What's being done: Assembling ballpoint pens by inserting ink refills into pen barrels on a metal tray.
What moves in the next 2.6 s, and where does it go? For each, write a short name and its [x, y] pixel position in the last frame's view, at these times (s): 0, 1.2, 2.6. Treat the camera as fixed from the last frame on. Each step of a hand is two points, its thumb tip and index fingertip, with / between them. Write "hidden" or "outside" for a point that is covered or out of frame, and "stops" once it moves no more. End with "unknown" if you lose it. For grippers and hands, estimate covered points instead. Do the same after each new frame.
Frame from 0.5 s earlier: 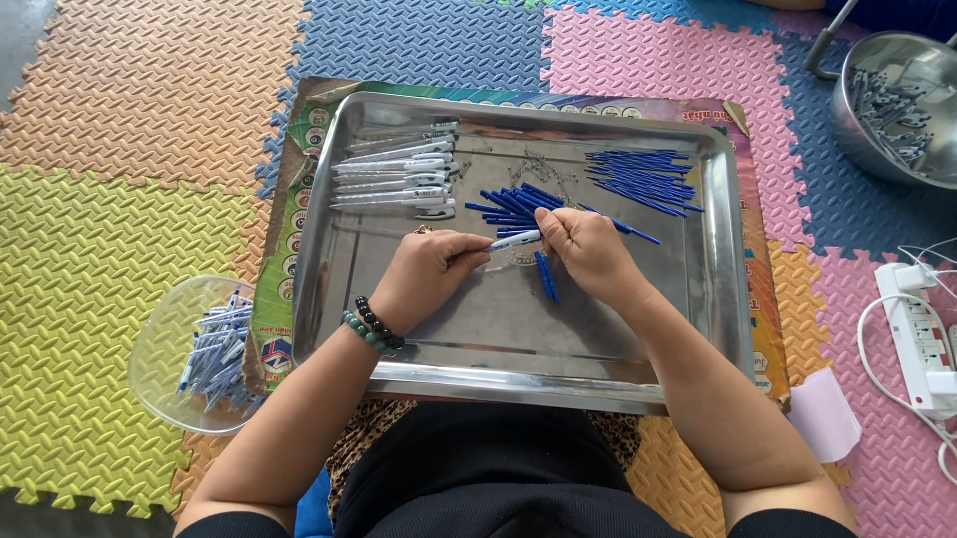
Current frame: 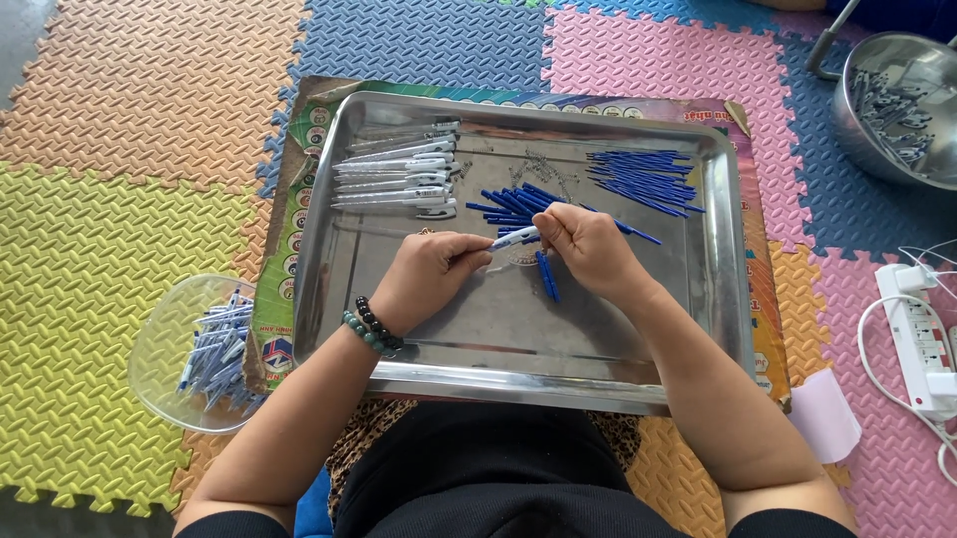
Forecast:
white pen barrel: [511, 239] [419, 240] [485, 241]
left hand: [485, 255]/[492, 248] [418, 242]/[423, 234] [478, 250]/[486, 233]
right hand: [537, 212]/[540, 249] [594, 192]/[590, 186] [636, 219]/[639, 222]

